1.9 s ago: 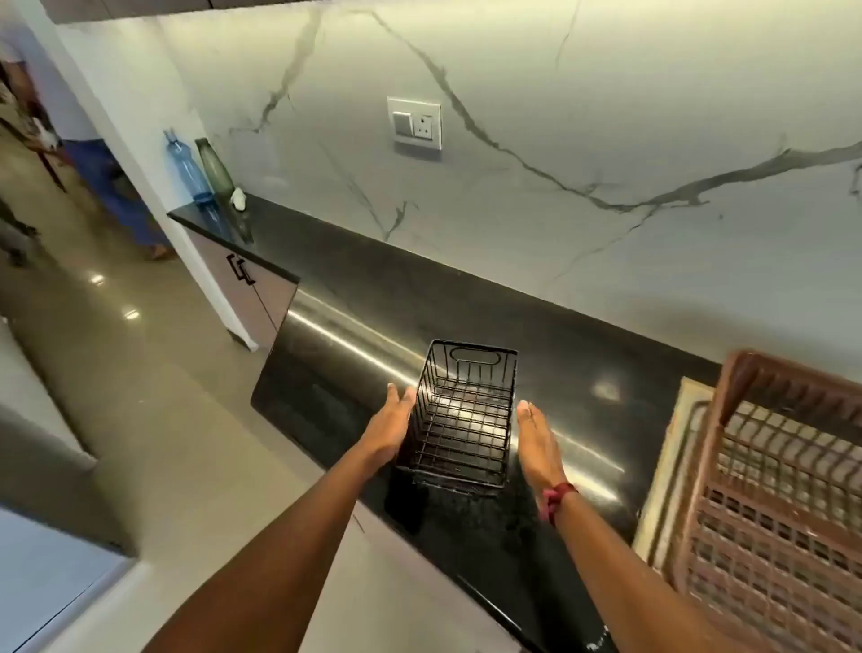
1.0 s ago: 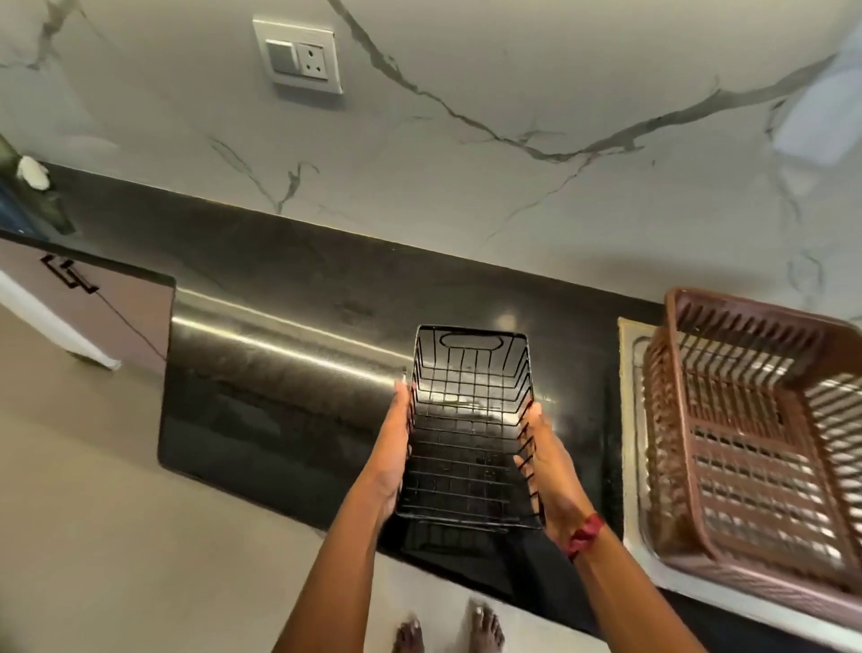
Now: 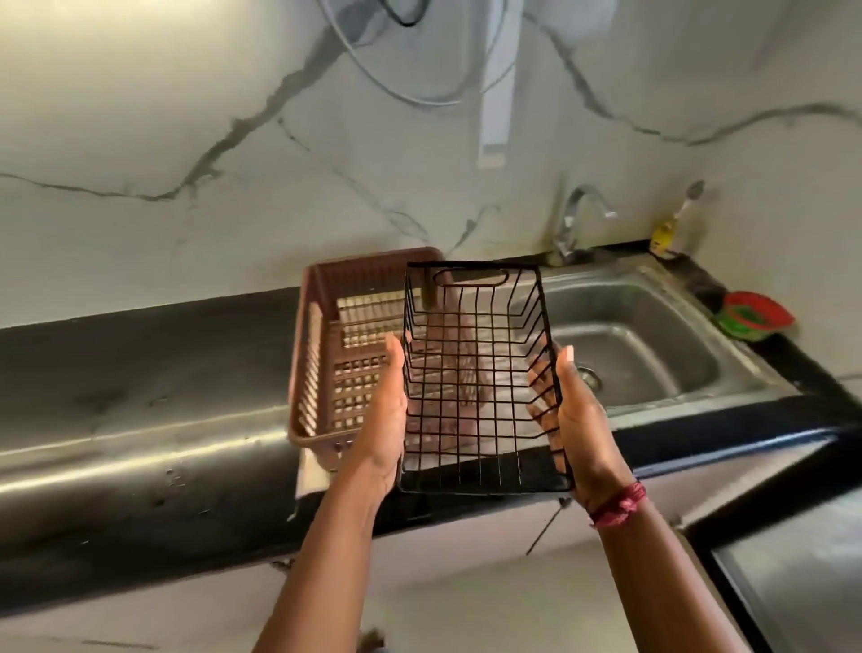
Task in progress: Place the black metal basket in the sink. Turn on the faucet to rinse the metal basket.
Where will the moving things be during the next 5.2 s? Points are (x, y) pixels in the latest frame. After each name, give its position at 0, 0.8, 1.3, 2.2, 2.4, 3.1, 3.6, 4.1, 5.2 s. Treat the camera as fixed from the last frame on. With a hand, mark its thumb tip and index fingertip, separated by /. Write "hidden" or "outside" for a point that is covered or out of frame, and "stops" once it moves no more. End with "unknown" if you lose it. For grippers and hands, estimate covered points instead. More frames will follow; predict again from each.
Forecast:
black wire basket: (481, 378) (637, 307) (605, 314) (613, 323) (611, 322) (623, 320) (637, 315) (641, 311) (635, 303)
left hand: (397, 335)/(403, 313) (584, 262)/(581, 271) (563, 271)/(560, 294) (589, 315)/(586, 325) (588, 310)/(584, 322) (588, 311)/(587, 318) (601, 304)/(598, 316) (608, 297)/(597, 314) (607, 294)/(595, 306)
right hand: (563, 353)/(534, 339) (705, 281)/(682, 289) (652, 288)/(637, 297) (617, 288)/(606, 286) (597, 262)/(586, 245) (590, 287)/(557, 265) (572, 286)/(567, 292) (576, 289)/(572, 293) (583, 280)/(598, 281)

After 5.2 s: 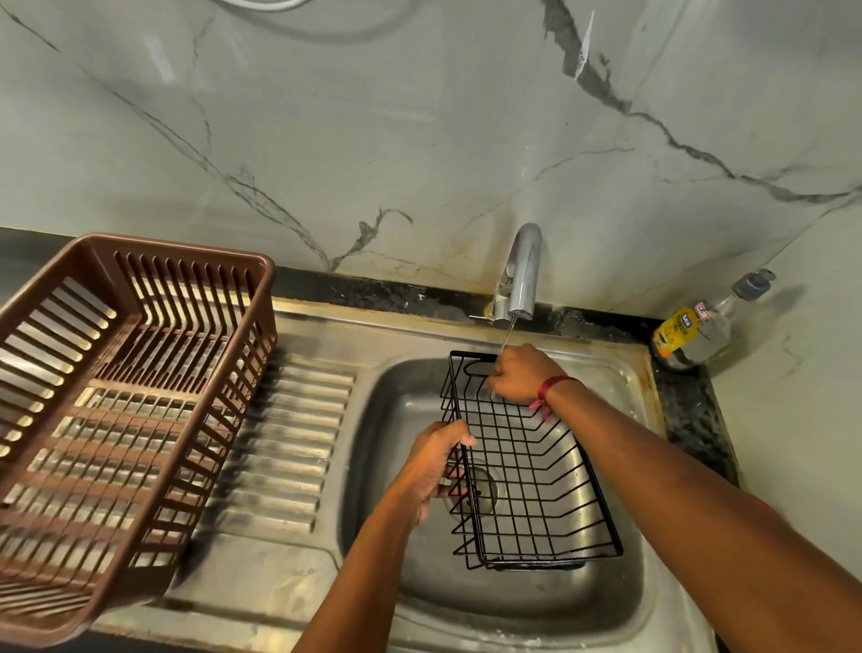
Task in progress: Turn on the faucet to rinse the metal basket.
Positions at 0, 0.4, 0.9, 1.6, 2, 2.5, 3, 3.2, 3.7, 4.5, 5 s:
black wire basket: (527, 466) (515, 464) (515, 470) (515, 469) (466, 437) (468, 435) (484, 436) (490, 439) (499, 435) (516, 433) (520, 428)
left hand: (476, 441)/(470, 439) (465, 444)/(459, 436) (478, 450)/(455, 431) (475, 446)/(459, 435) (381, 408)/(402, 415) (405, 419)/(403, 430) (412, 409)/(415, 413) (419, 413)/(420, 415) (434, 412)/(426, 416) (454, 402)/(436, 412) (452, 402)/(446, 409)
right hand: (490, 378)/(505, 392) (487, 365)/(498, 383) (467, 371)/(466, 364) (491, 356)/(482, 357) (523, 365)/(526, 359) (499, 378)/(487, 376) (498, 378)/(491, 385) (502, 373)/(495, 383) (488, 367)/(480, 368) (483, 363)/(476, 370) (491, 352)/(483, 359)

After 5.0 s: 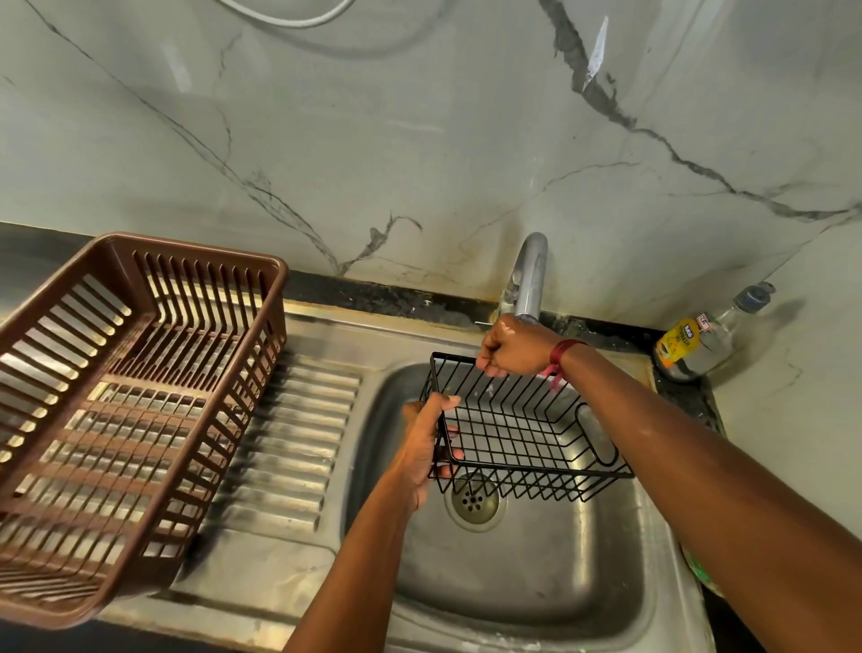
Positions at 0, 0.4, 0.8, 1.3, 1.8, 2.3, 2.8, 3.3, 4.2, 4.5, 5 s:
black wire basket: (524, 431) (529, 436) (540, 444) (537, 436) (528, 438) (535, 459) (497, 454) (510, 461) (523, 469) (528, 475) (514, 457)
left hand: (458, 404)/(451, 412) (466, 403)/(455, 412) (476, 407)/(465, 415) (476, 403)/(468, 411) (463, 403)/(452, 405) (477, 401)/(466, 405) (470, 457)/(437, 425) (473, 424)/(452, 425) (484, 429)/(454, 409) (491, 432)/(464, 410) (475, 433)/(450, 399)
right hand: (496, 357)/(488, 364) (486, 353)/(474, 359) (480, 354)/(467, 361) (475, 382)/(463, 379) (482, 369)/(482, 380) (468, 371)/(461, 365) (509, 342)/(510, 356) (501, 374)/(499, 381) (493, 367)/(487, 375) (486, 362)/(486, 374) (484, 346)/(486, 327)

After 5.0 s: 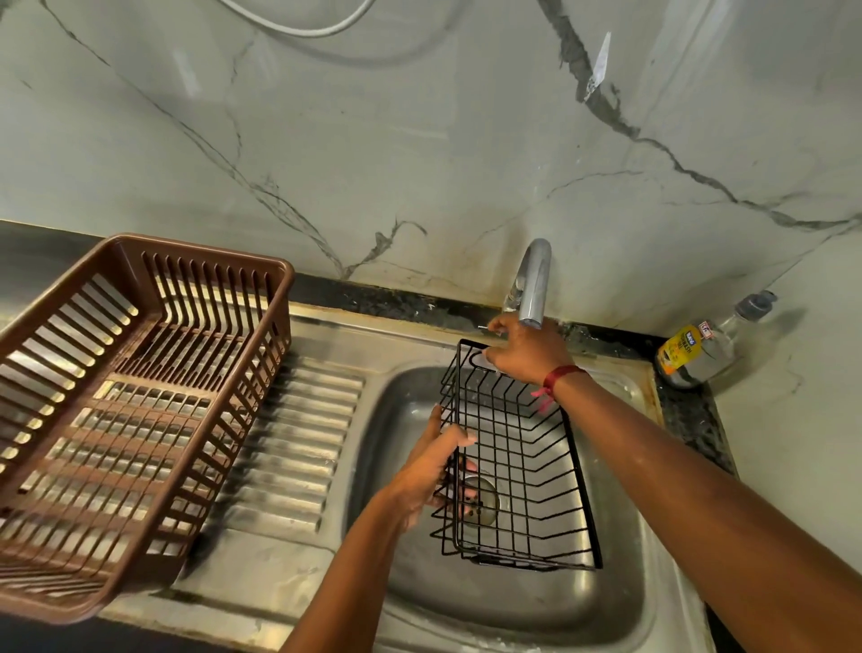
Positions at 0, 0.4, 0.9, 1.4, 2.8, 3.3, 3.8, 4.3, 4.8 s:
black wire basket: (516, 460) (502, 470) (469, 425) (451, 414) (525, 450) (536, 453) (543, 446) (492, 434) (493, 419)
left hand: (478, 436)/(453, 403) (413, 409)/(426, 422) (389, 440)/(404, 426) (398, 405)/(381, 365) (475, 449)/(453, 405) (485, 454)/(471, 413) (497, 445)/(484, 416) (440, 390)/(463, 434) (478, 390)/(410, 401)
right hand: (487, 350)/(489, 332) (523, 336)/(517, 336) (538, 367)/(538, 361) (495, 376)/(486, 384) (485, 363)/(476, 368) (479, 361)/(474, 372) (496, 356)/(498, 370) (469, 393)/(496, 433) (499, 330)/(496, 374)

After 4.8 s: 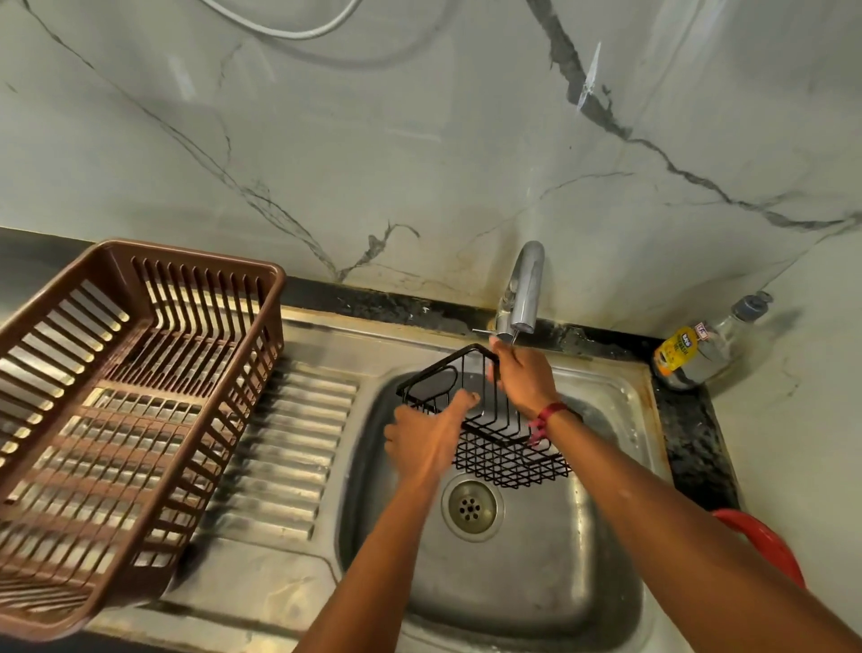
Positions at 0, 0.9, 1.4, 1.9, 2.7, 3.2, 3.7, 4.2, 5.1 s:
black wire basket: (488, 424) (469, 416) (483, 414) (486, 435) (479, 424) (475, 418) (470, 410) (457, 397) (472, 409)
left hand: (472, 395)/(404, 406) (456, 382)/(391, 400) (427, 397)/(428, 410) (430, 411)/(403, 428) (484, 402)/(465, 423) (432, 416)/(439, 425) (485, 405)/(402, 374) (415, 374)/(364, 365) (407, 398)/(393, 416)
right hand: (493, 334)/(490, 378) (441, 316)/(429, 334) (534, 368)/(537, 384) (475, 355)/(509, 376) (462, 364)/(460, 339) (493, 330)/(492, 343) (483, 319)/(479, 344) (521, 356)/(509, 358) (510, 356)/(515, 373)

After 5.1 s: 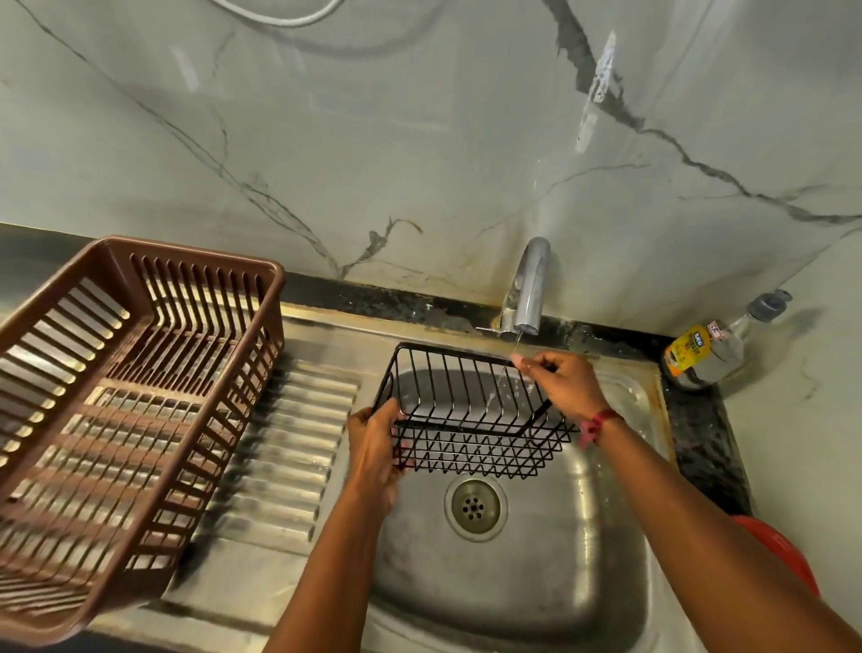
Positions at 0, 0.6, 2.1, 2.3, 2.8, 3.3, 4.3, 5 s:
black wire basket: (474, 411) (488, 424) (472, 419) (473, 423) (463, 407) (456, 398) (451, 397) (455, 433)
left hand: (407, 399)/(395, 417) (384, 420)/(391, 432) (492, 448)/(489, 451) (498, 434)/(499, 443) (479, 420)/(491, 432) (470, 424)/(474, 435) (460, 417)/(473, 437) (464, 443)/(464, 457)
right hand: (514, 356)/(519, 374) (495, 352)/(523, 366) (494, 335)/(522, 316) (492, 325)/(515, 307) (493, 337)/(510, 315) (510, 397)/(524, 386) (486, 372)/(502, 340) (510, 337)/(502, 317)

